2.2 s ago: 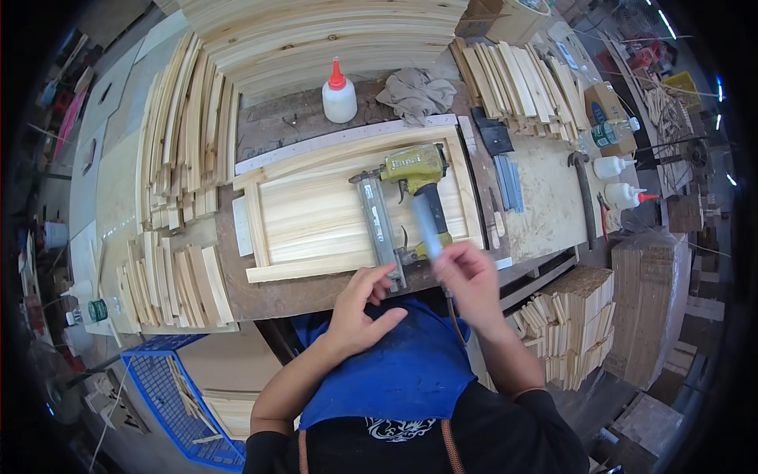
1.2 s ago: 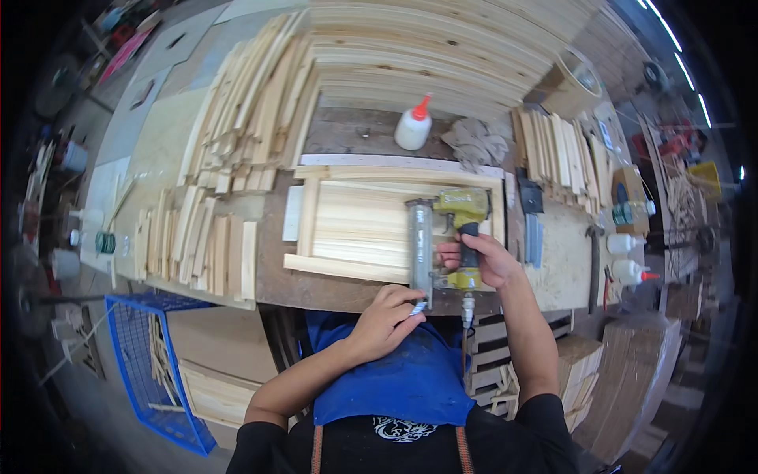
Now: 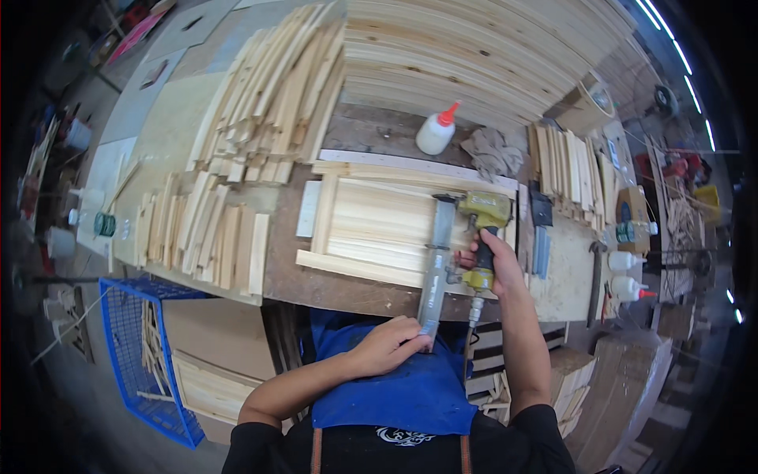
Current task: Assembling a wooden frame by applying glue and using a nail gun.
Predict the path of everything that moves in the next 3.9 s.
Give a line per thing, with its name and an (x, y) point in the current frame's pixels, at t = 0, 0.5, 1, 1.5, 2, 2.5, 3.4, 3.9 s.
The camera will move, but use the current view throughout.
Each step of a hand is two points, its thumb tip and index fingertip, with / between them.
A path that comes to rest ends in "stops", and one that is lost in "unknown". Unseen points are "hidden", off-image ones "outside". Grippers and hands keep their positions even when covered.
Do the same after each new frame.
yellow-green pneumatic nail gun: (474, 233) (473, 235) (476, 230) (476, 230) (475, 224) (476, 221) (475, 234) (493, 233)
silver strip of nails: (425, 327) (414, 344) (423, 305) (439, 282) (447, 229) (443, 229) (442, 229) (461, 222)
left hand: (427, 345)/(426, 348) (419, 354)/(421, 357) (431, 310)/(434, 322) (436, 312)/(439, 311) (423, 335)/(425, 321) (422, 335)/(425, 322) (415, 371)/(430, 328) (418, 362)/(426, 338)
right hand: (484, 230)/(478, 240) (489, 242)/(493, 250) (433, 299)/(432, 301) (444, 279)/(445, 278) (452, 217)/(457, 214) (446, 219)/(451, 215) (485, 232)/(487, 234) (493, 233)/(494, 239)

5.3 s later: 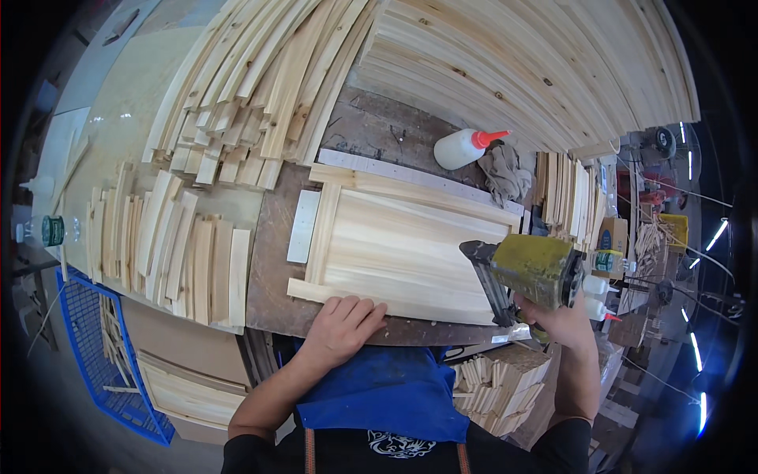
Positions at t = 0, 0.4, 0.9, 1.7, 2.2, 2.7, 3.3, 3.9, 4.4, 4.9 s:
yellow-green pneumatic nail gun: (527, 275) (492, 236) (406, 188) (403, 185) (399, 192) (397, 194) (391, 232) (383, 275) (378, 282) (373, 285)
left hand: (372, 325)/(381, 306) (373, 331)/(383, 310) (382, 329)/(389, 309) (387, 328)/(391, 309) (388, 326)/(391, 308) (387, 323)/(388, 313) stops
right hand: (515, 302)/(521, 273) (488, 273)/(486, 241) (404, 216)/(402, 189) (397, 206)/(390, 178) (393, 212)/(388, 186) (395, 220)/(389, 190) (396, 260)/(386, 226) (399, 301)/(396, 290) (399, 307)/(395, 292) (396, 313)/(389, 294)

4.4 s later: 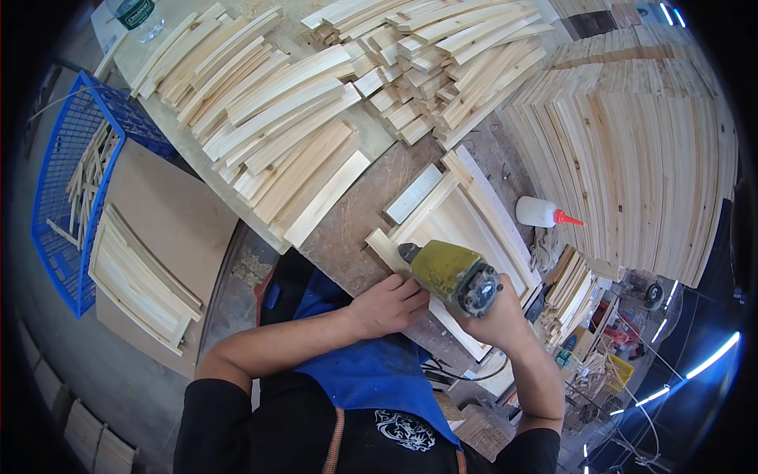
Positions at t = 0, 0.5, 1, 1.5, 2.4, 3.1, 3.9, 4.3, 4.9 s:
yellow-green pneumatic nail gun: (451, 276) (452, 275) (489, 350) (467, 331) (482, 360) (508, 368) (516, 338) (523, 341) (523, 341)
wooden frame with panel: (454, 237) (454, 237) (454, 237) (454, 237) (454, 237) (454, 237) (469, 270) (605, 247) (65, 239)
left hand: (412, 314)/(421, 301) (411, 313)/(418, 302) (400, 293)/(405, 283) (401, 284)/(409, 264) (393, 283)/(397, 267) (393, 295)/(406, 283) (432, 302)/(456, 287) (599, 320)/(596, 281) (97, 278)/(70, 260)
right hand: (449, 306)/(451, 292) (448, 308)/(449, 291) (475, 366)/(479, 349) (455, 349)/(460, 334) (470, 373)/(474, 366) (496, 373)/(506, 363) (501, 351)/(522, 352) (469, 331)/(491, 322) (430, 316)/(444, 301)

